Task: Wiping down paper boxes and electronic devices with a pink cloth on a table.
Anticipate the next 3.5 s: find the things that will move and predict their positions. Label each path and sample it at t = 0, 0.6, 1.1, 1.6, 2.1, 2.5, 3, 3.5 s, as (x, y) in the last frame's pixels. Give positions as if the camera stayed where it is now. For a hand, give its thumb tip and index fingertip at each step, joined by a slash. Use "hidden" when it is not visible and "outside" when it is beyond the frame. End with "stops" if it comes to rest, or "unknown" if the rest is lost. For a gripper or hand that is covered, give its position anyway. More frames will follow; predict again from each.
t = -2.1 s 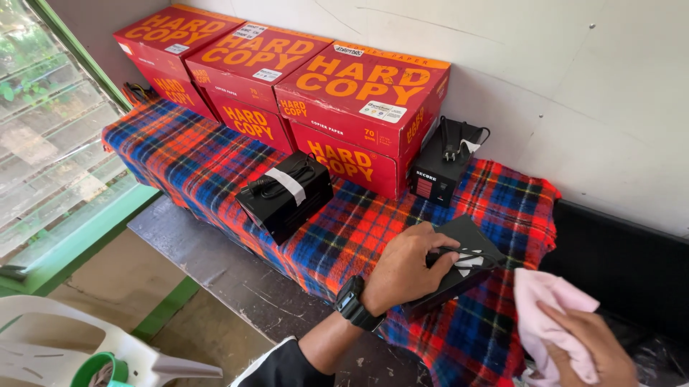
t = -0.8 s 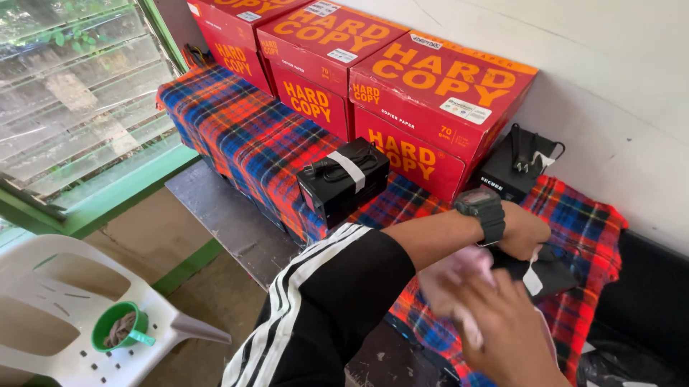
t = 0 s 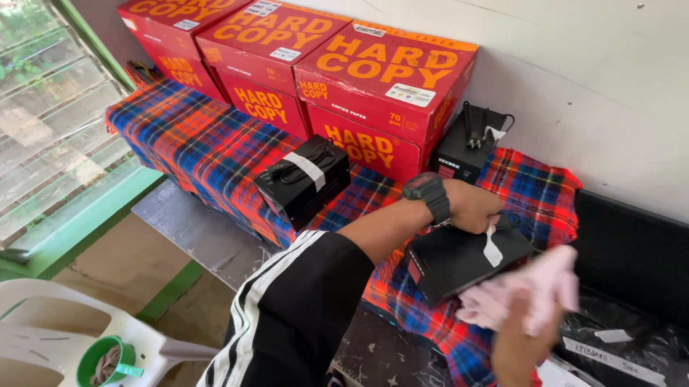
pink cloth: (522, 290) (472, 312) (598, 300) (436, 212) (420, 207) (524, 217) (572, 260) (524, 249)
black voltage regulator with torn tape: (468, 258) (468, 253) (476, 248) (440, 261) (448, 258) (462, 253) (469, 238) (458, 251)
left hand: (492, 228)/(487, 226) (487, 228)/(477, 222) (473, 242)/(474, 224) (479, 291)/(471, 264) (480, 297)/(476, 266) (489, 283)/(475, 255) (462, 258)/(465, 236) (452, 314)/(432, 221)
right hand: (520, 292)/(547, 286) (475, 349)/(493, 328) (611, 336)/(624, 314) (468, 237)/(441, 220) (439, 236)/(424, 225) (495, 213)/(495, 213) (579, 276)/(584, 266) (517, 255)/(525, 230)

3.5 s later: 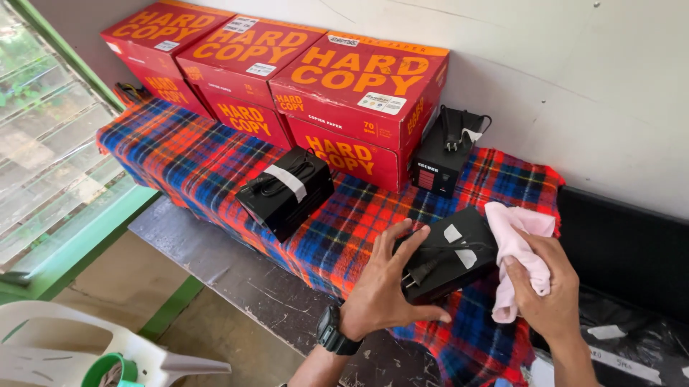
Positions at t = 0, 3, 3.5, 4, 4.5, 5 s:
pink cloth: (517, 253) hidden hidden (613, 315) (485, 297) (432, 270)
black voltage regulator with torn tape: (450, 258) (496, 168) stops
left hand: (447, 321)/(424, 229) (522, 211)/(449, 182) (526, 208)/(441, 185) (526, 244)/(460, 197) (500, 284)/(477, 228) (434, 248)/(414, 216)

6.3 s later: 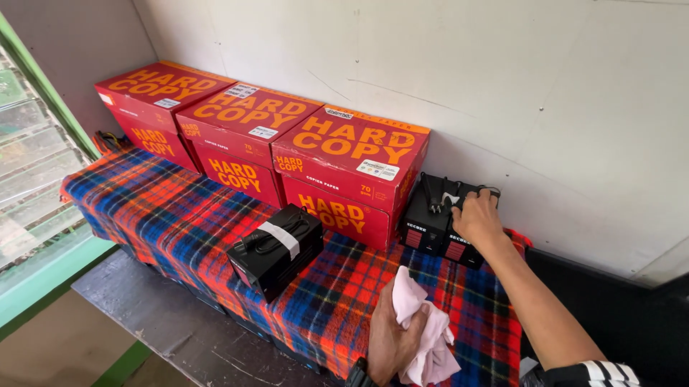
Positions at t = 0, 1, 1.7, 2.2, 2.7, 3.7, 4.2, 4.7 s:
pink cloth: (423, 326) (456, 299) (446, 306) (459, 306) (545, 307) (516, 278) (462, 263) (504, 261)
black voltage regulator with white tape band: (276, 252) (276, 252) (277, 247) (338, 275) (445, 309) (453, 310) (441, 313) (449, 309)
left hand: (425, 305)/(402, 272) (317, 296)/(262, 270) (276, 266)/(234, 242) (336, 305)/(289, 265) (446, 345)/(401, 288) (464, 346)/(440, 290) (465, 343)/(457, 299) (465, 342)/(457, 299)
right hand: (459, 209)/(475, 195) (471, 331)/(465, 306) (430, 342)/(447, 296) (451, 334)/(459, 303) (536, 321)/(543, 292) (510, 276)/(502, 248) (484, 291)/(448, 260) (506, 292)/(484, 262)

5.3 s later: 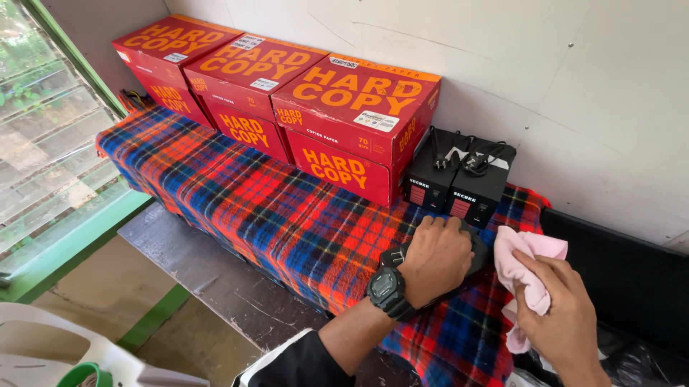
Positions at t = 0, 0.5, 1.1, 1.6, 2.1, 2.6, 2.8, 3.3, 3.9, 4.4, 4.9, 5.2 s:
pink cloth: (525, 269) (523, 247) (496, 247) (522, 243) (499, 227) (501, 221) (473, 231) (539, 245) (500, 238) (513, 272) (489, 277) (513, 264)
black voltage regulator with white tape band: (444, 261) (438, 260) (427, 267) (436, 269) (442, 267) (442, 264) (439, 263) (445, 267) (444, 283) (441, 273) (439, 270) (440, 267)
left hand: (471, 259)/(458, 245) (452, 256)/(454, 239) (450, 253)/(452, 240) (457, 256)/(456, 245) (468, 261)/(470, 249) (478, 291)/(467, 263) (477, 289)/(468, 263) (478, 279)/(466, 257) (464, 247)/(461, 240) (461, 246)/(450, 218) (446, 294)/(426, 249) (439, 285)/(416, 235)
right hand: (514, 288)/(516, 256) (507, 295)/(500, 244) (491, 285)/(484, 239) (508, 274)/(507, 238) (507, 263)/(486, 218) (504, 254)/(477, 219) (497, 259)/(464, 222) (539, 268)/(521, 228) (505, 278)/(484, 231) (509, 317)/(497, 261) (490, 319)/(481, 267) (509, 305)/(500, 253)

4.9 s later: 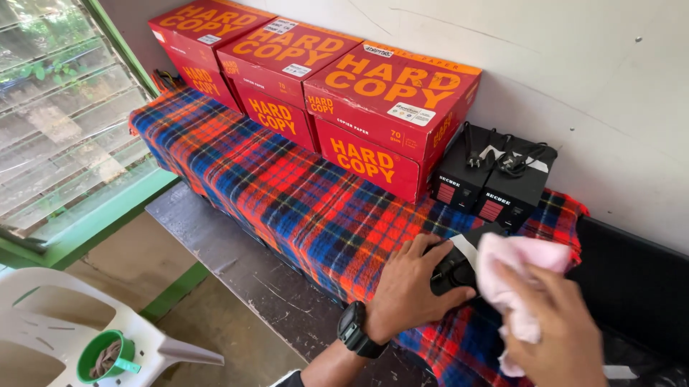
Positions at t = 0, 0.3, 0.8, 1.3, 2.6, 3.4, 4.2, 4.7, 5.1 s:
pink cloth: (514, 277) (541, 266) (454, 230) (509, 251) (482, 296) (517, 300) (527, 334) (356, 269) (408, 218)
black voltage regulator with white tape band: (461, 267) (462, 264) (446, 265) (452, 264) (473, 258) (468, 265) (472, 264) (459, 261) (463, 252)
left hand: (467, 292)/(449, 245) (460, 283)/(439, 229) (447, 281)/(425, 255) (444, 282)/(423, 246) (444, 274)/(457, 248) (447, 271)/(457, 246) (451, 279)/(453, 229) (359, 263)/(340, 228) (412, 245)/(415, 212)
right hand: (512, 320)/(506, 267) (532, 308)/(528, 253) (473, 264)/(435, 237) (515, 277)/(495, 231) (478, 346)/(468, 297) (495, 316)/(524, 282) (449, 374)/(436, 342) (429, 287)/(436, 243) (431, 280)/(444, 259)

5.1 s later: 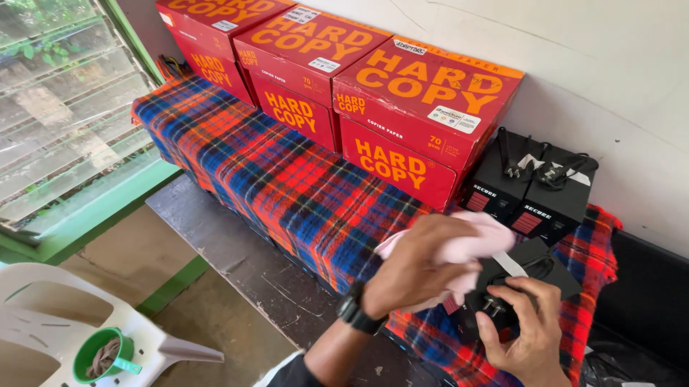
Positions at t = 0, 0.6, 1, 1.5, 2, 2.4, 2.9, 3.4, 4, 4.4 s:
pink cloth: (463, 245) (426, 217) (432, 227) (451, 251) (474, 254) (517, 242) (405, 220) (430, 251) (385, 282) (439, 311)
black voltage regulator with white tape band: (515, 282) (506, 287) (512, 282) (514, 288) (514, 287) (509, 291) (505, 289) (498, 295) (500, 290) (518, 300)
left hand: (467, 275)/(472, 239) (434, 256)/(456, 233) (447, 243)/(461, 221) (475, 247)/(484, 239) (479, 266)/(497, 259) (513, 256)/(538, 249) (461, 244)/(476, 236) (440, 238)/(453, 233) (397, 266)/(408, 258) (464, 364)/(463, 317)
right hand: (480, 311)/(495, 289) (490, 314)/(496, 289) (497, 313)/(499, 284) (502, 309)/(520, 277) (501, 307)/(520, 276) (502, 307)/(522, 276) (497, 308)/(516, 278) (502, 314)/(515, 285) (504, 312)/(516, 282) (508, 322)/(523, 287)

